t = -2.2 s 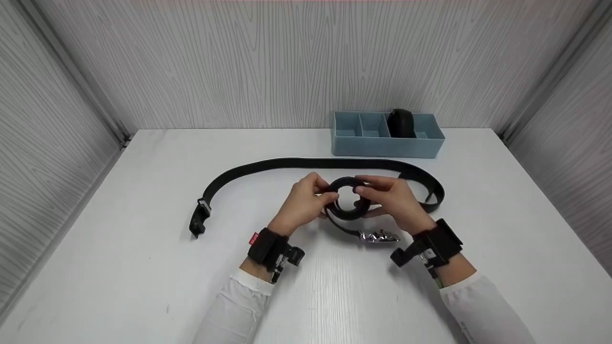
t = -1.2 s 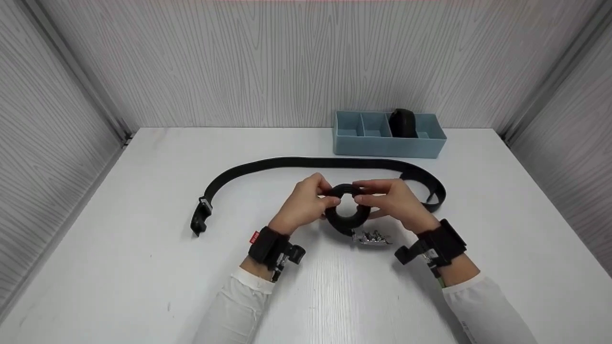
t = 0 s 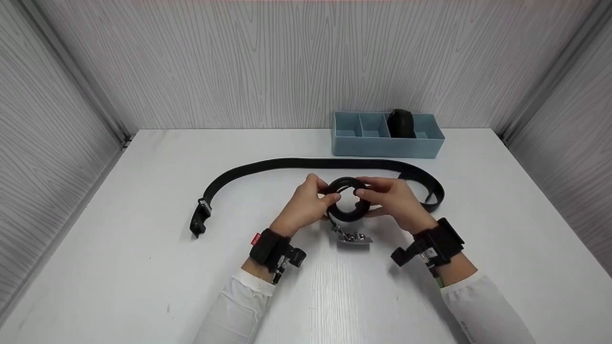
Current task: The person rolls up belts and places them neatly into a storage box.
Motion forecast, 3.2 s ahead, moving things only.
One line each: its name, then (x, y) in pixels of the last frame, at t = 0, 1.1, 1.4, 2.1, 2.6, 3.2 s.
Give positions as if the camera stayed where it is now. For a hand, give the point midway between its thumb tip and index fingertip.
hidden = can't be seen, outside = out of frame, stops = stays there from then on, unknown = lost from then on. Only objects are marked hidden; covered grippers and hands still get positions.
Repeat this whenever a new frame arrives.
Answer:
black belt with large silver buckle: (347, 216) (348, 223) (349, 221) (353, 198) (352, 216) (354, 205)
right hand: (352, 182) (350, 188) (351, 185) (363, 164) (354, 183) (349, 190)

